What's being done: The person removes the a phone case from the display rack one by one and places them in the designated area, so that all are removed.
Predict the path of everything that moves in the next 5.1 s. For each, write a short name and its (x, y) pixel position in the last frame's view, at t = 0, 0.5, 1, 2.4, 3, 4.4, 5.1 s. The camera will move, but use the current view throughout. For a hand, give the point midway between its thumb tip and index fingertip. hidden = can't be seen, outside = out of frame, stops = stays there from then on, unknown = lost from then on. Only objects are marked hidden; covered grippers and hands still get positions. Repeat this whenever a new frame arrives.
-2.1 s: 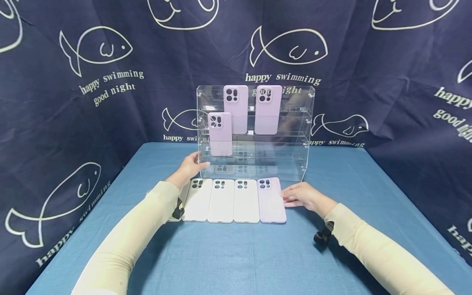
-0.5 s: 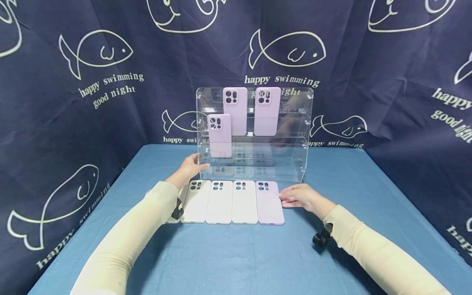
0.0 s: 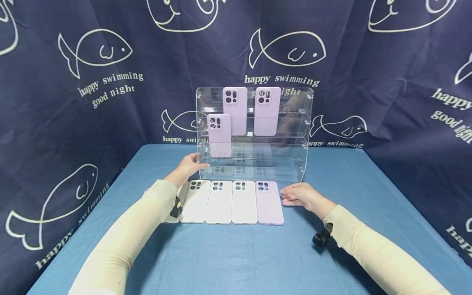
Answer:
right hand: (286, 193) (286, 187) (284, 174) (267, 150) (255, 132) (234, 131) (233, 132)

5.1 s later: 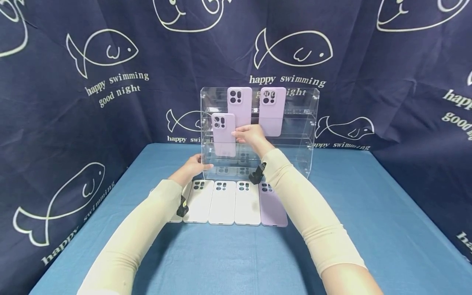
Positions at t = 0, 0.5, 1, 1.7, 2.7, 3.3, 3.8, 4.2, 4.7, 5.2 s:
lilac phone case: (224, 135) (226, 132) (231, 121) (239, 118) (257, 133) (259, 141) (265, 148) (269, 156) (275, 167) (282, 179)
right hand: (237, 132) (241, 129) (246, 120) (254, 115) (271, 130) (274, 139) (279, 146) (283, 153) (290, 163) (296, 175)

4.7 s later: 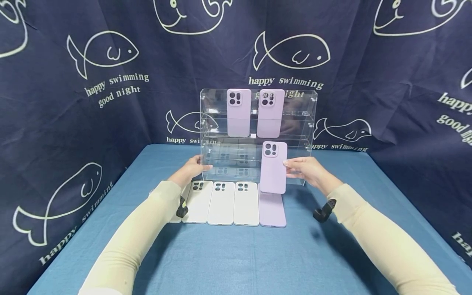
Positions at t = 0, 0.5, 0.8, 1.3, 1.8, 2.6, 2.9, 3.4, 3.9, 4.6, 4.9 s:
lilac phone case: (274, 167) (280, 179) (284, 184) (287, 191) (291, 198) (297, 203) (297, 203) (295, 205) stops
right hand: (288, 164) (295, 175) (297, 180) (301, 188) (304, 193) (309, 198) (308, 199) stops

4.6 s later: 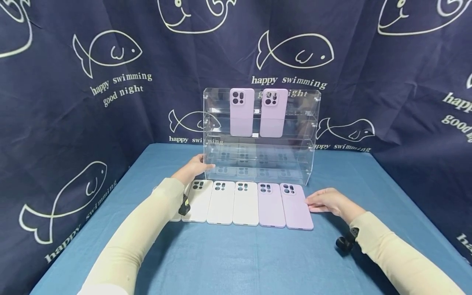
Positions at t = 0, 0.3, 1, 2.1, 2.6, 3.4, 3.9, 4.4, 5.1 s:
right hand: (309, 202) (309, 203) (312, 201) (308, 169) (311, 153) (309, 122) (299, 108) (297, 101) (287, 106)

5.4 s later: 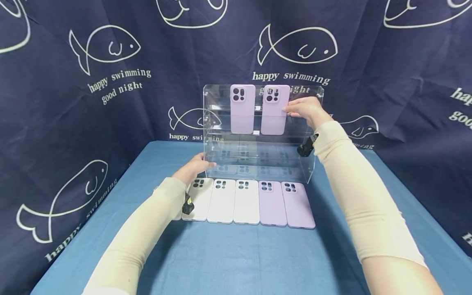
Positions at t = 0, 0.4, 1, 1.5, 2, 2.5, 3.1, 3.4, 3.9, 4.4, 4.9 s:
lilac phone case: (275, 110) (275, 109) (276, 107) (280, 99) (288, 88) (303, 88) (314, 107) (313, 124) (319, 144) (320, 164) (324, 181)
right hand: (289, 106) (289, 106) (289, 105) (294, 99) (301, 91) (316, 88) (330, 106) (330, 121) (335, 141) (337, 160) (337, 175)

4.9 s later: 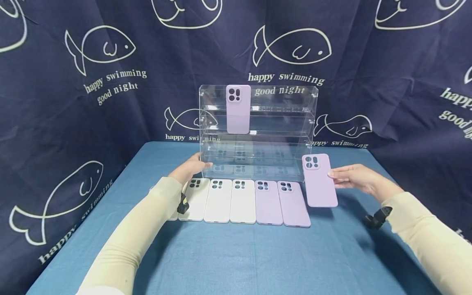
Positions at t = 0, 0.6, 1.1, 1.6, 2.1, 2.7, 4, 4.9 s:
lilac phone case: (319, 180) (321, 193) (320, 200) (319, 203) stops
right hand: (333, 174) (333, 187) (332, 195) (331, 199) (332, 202) (332, 191) (323, 161) (298, 134)

